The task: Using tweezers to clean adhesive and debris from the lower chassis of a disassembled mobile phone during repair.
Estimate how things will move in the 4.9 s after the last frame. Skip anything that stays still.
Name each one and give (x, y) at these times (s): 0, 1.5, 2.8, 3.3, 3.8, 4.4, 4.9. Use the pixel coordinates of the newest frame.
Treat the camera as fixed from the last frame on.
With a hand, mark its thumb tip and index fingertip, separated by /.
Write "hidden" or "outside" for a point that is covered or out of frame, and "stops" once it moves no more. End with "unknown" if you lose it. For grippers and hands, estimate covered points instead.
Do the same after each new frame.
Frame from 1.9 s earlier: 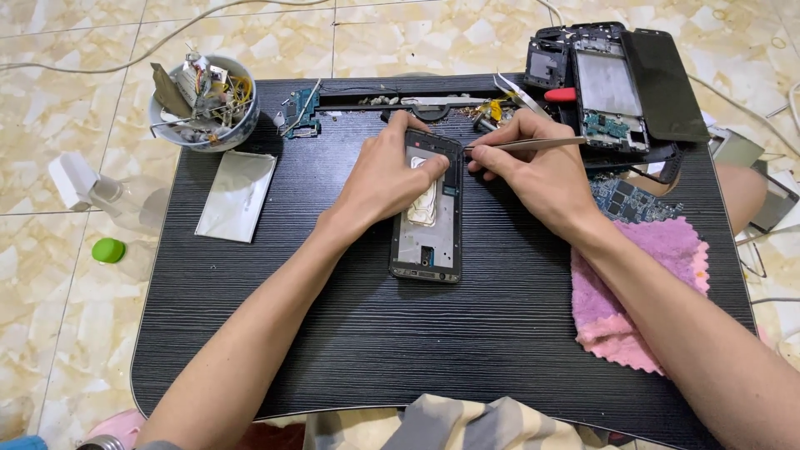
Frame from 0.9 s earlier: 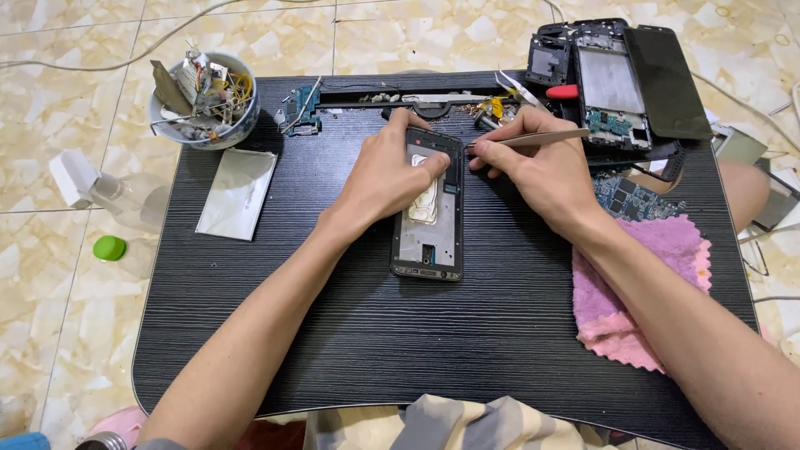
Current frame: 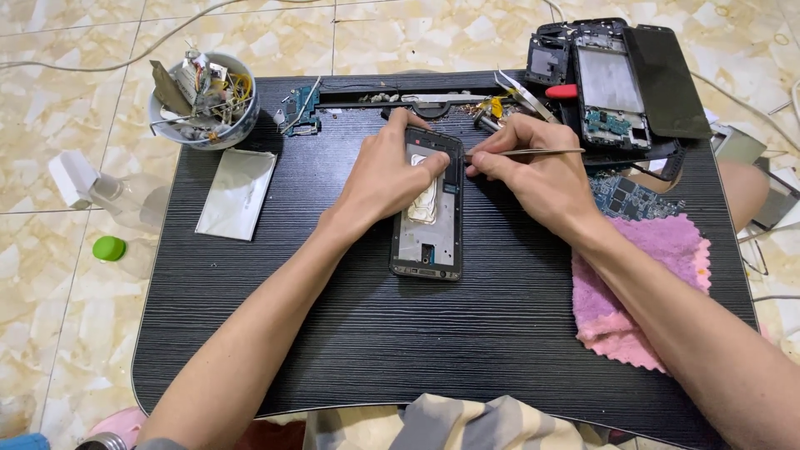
right hand: (475, 160)/(480, 156) (473, 148)/(476, 143) (471, 144)/(472, 138) (472, 148)/(478, 147) (475, 145)/(480, 146) (475, 148)/(480, 147) (474, 144)/(486, 141)

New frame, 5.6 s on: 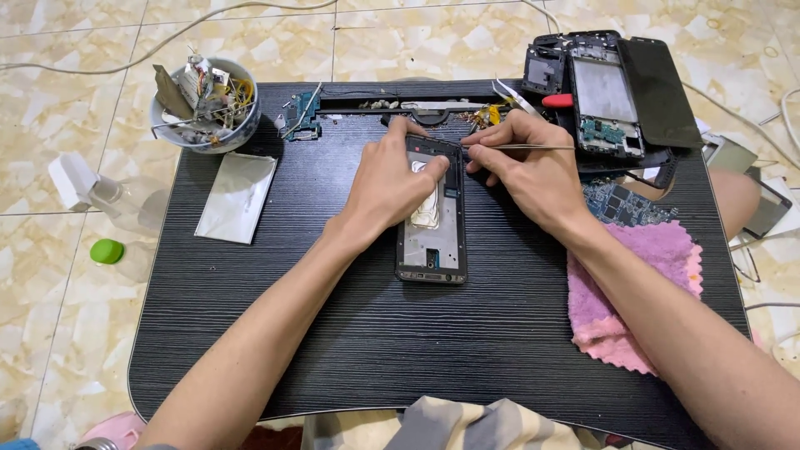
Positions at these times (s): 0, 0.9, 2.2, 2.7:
right hand: (470, 151)/(477, 147) (473, 148)/(480, 146) (473, 173)/(484, 173) (473, 165)/(486, 163)

